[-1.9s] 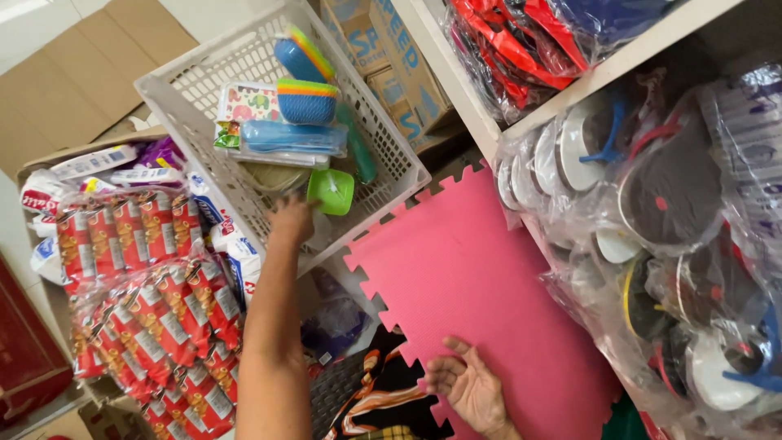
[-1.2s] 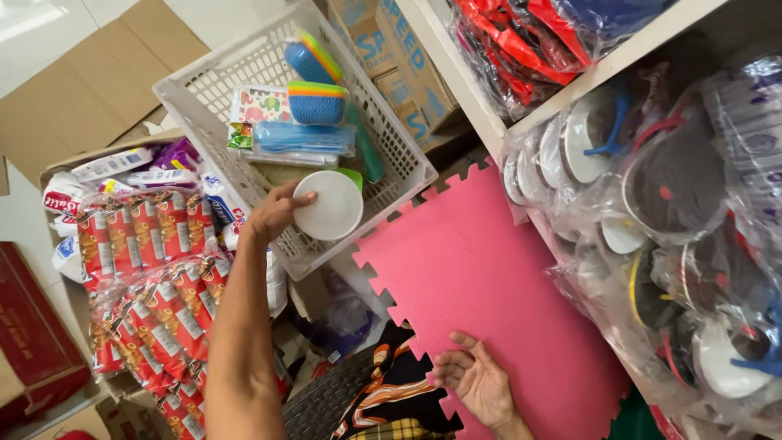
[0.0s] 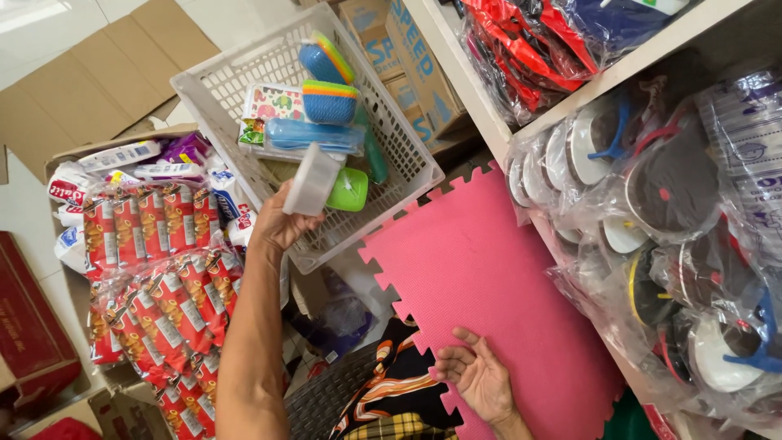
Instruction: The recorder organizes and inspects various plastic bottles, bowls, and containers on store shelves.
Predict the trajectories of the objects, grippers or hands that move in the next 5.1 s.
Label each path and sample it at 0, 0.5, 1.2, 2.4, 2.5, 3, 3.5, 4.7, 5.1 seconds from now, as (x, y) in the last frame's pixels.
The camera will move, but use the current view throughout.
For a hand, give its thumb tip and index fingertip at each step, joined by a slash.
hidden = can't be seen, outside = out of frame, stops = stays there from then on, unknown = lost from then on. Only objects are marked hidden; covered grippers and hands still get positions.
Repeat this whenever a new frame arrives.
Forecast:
round translucent plastic container: (312, 181) (321, 201) hidden hidden hidden (327, 223) stops
netted stack of colorful bowls: (347, 191) (347, 191) (341, 181) (331, 173) (319, 169) (418, 308) (419, 322) (450, 302) (452, 307)
left hand: (293, 180)/(309, 172) (317, 207)/(325, 184) (336, 207)/(336, 191) (338, 204)/(332, 208) (342, 220)/(332, 217) (398, 331)/(400, 322) (400, 338)/(399, 330) (380, 277)/(376, 254) (380, 283)/(375, 259)
right hand: (484, 339)/(454, 330) (485, 338)/(454, 330) (481, 345)/(452, 337) (486, 338)/(455, 329) (485, 340)/(454, 331) (467, 330)/(471, 285) (429, 346)/(440, 312) (444, 338)/(440, 322) (438, 337)/(440, 322)

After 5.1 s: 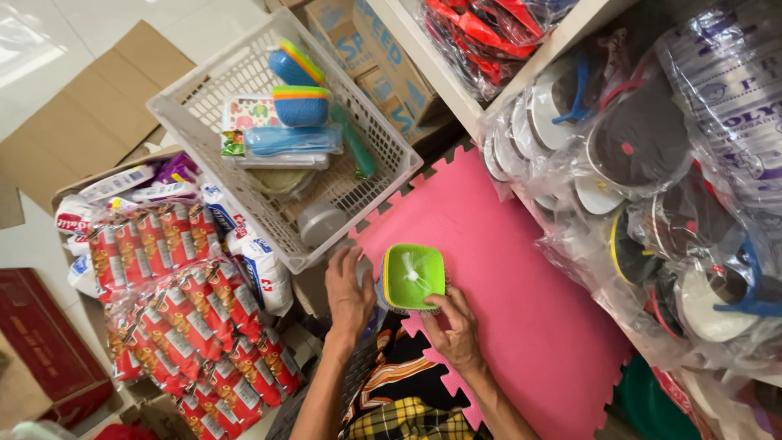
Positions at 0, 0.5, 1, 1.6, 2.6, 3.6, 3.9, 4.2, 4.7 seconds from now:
netted stack of colorful bowls: (412, 277) (414, 275) (414, 275) (412, 275) (413, 271) (422, 265) (456, 269) (506, 299) (554, 319)
netted stack of colorful bowls: (301, 105) (301, 105) (301, 105) (301, 105) (313, 103) (361, 173) (388, 209) (427, 245) (492, 305)
left hand: (368, 271)/(359, 248) (357, 221)/(351, 200) (351, 207)/(343, 188) (328, 152)/(305, 117) (312, 125)/(303, 75) (360, 209)/(363, 199) (378, 246)/(386, 234) (406, 277)/(418, 270) (462, 331)/(476, 325)
right hand: (428, 314)/(428, 300) (429, 313)/(429, 299) (432, 310)/(429, 298) (430, 308)/(429, 298) (432, 304)/(430, 294) (437, 303)/(438, 292) (458, 312)/(462, 306) (499, 340)/(506, 335) (558, 367)/(559, 356)

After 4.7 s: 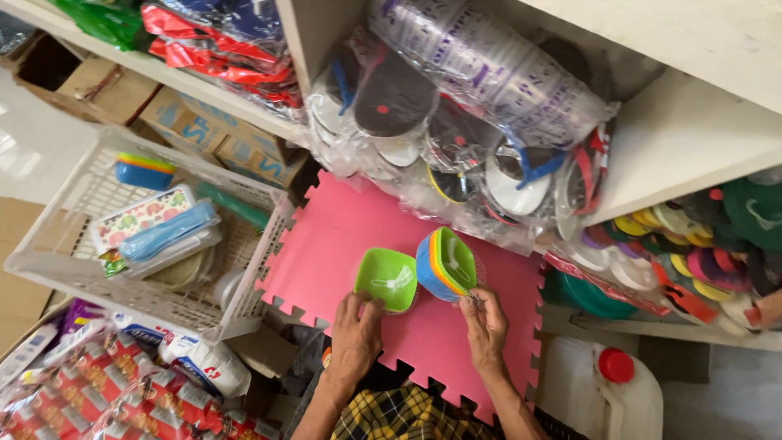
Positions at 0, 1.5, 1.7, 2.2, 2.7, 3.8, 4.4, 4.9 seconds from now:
netted stack of colorful bowls: (446, 265) (345, 282) (326, 291) (302, 290) (286, 305) (312, 317) (336, 313) (374, 312)
netted stack of colorful bowls: (386, 280) (390, 280) (390, 280) (390, 280) (390, 280) (406, 271) (376, 280) (408, 276)
left hand: (375, 314)/(380, 303) (362, 313)/(318, 251) (357, 313)/(306, 260) (341, 310)/(268, 272) (266, 322)/(263, 292) (268, 320)/(300, 295) (312, 307)/(338, 286) (368, 301)/(366, 275)
right hand: (466, 301)/(465, 292) (385, 316)/(385, 312) (370, 311)/(371, 305) (355, 296)/(352, 305) (331, 314)/(331, 316) (414, 311)/(415, 299) (397, 325)/(401, 314) (420, 315)/(423, 307)

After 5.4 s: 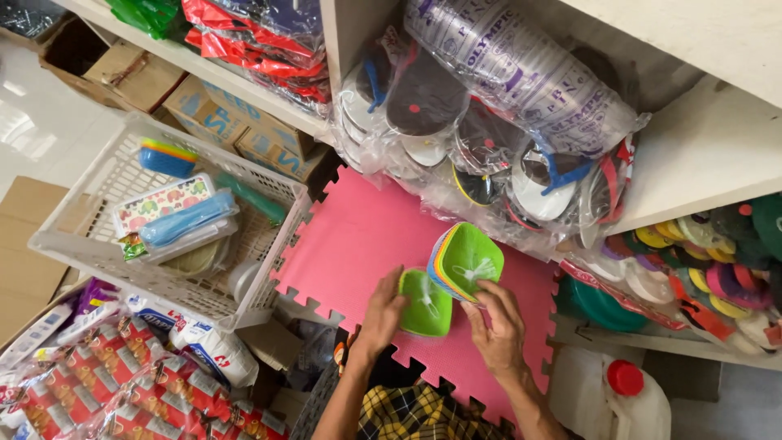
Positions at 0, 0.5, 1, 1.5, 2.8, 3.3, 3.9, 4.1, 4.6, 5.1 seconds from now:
netted stack of colorful bowls: (466, 263) (467, 265) (452, 287) (440, 323) (499, 295) (598, 300) (639, 285) (692, 279) outside outside
left hand: (404, 302)/(397, 266) (405, 278)/(388, 254) (413, 301)/(399, 235) (427, 351)/(415, 254) (463, 333)/(436, 224) (499, 289)/(499, 211) (526, 271)/(529, 261) (551, 274)/(548, 264) (699, 273)/(699, 222) (631, 249)/(668, 252)
right hand: (465, 302)/(474, 292) (466, 305)/(471, 297) (466, 330)/(472, 318) (467, 360)/(467, 338) (486, 340)/(532, 293) (540, 324)/(598, 256) (638, 318)/(659, 251) (594, 324)/(723, 264) outside outside

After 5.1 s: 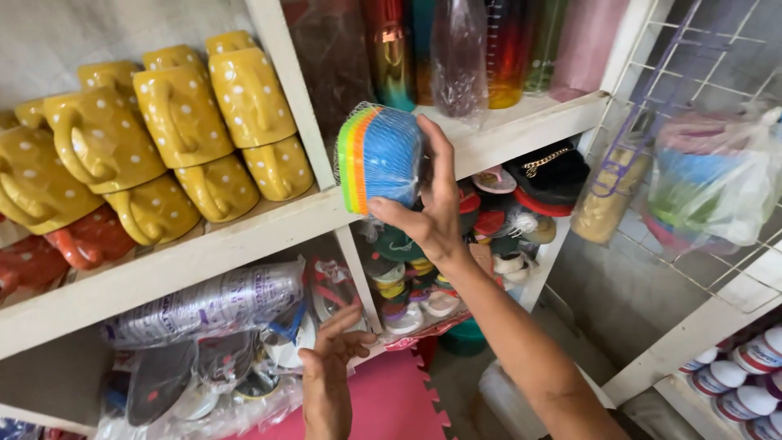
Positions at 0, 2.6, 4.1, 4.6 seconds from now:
netted stack of colorful bowls: outside outside (285, 428) (290, 424)
left hand: (302, 352)/(354, 316) outside/(268, 439) outside outside/(250, 420)
right hand: (382, 205)/(425, 118) (420, 224)/(426, 212) (309, 435)/(286, 389) (320, 439)/(289, 380)

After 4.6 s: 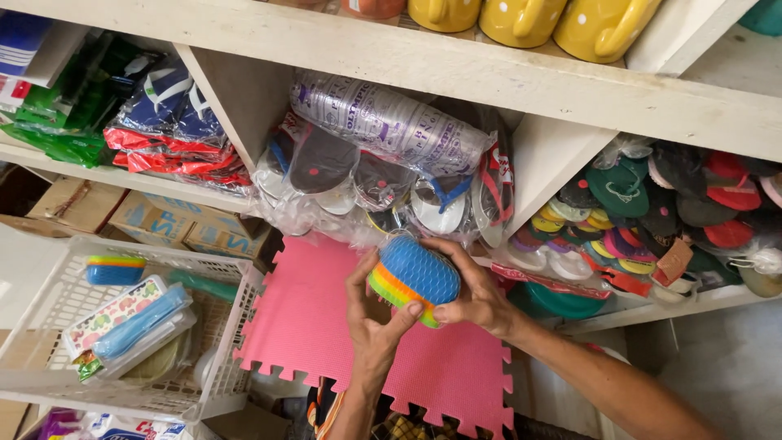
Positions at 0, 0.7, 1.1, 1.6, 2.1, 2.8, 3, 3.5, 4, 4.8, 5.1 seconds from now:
netted stack of colorful bowls: (413, 281) (420, 282) (425, 285) (433, 285) (436, 282) (426, 288) (428, 290) (424, 300) (426, 313) (402, 302) (412, 306)
left hand: (419, 304)/(375, 255) (422, 305)/(382, 259) (399, 303)/(401, 295) (405, 305)/(417, 311) (389, 294)/(399, 291) (390, 285)/(396, 294) (399, 291)/(406, 295) (401, 298)/(406, 299) (419, 324)/(414, 334) (381, 302)/(383, 308) (392, 311)/(396, 316)
right hand: (443, 313)/(423, 243) (444, 313)/(424, 241) (437, 328)/(428, 249) (432, 335)/(431, 261) (435, 329)/(439, 276) (438, 333)/(434, 287) (438, 333)/(433, 286) (437, 338)/(425, 292) (435, 344)/(430, 289) (418, 358)/(419, 276) (431, 346)/(426, 278)

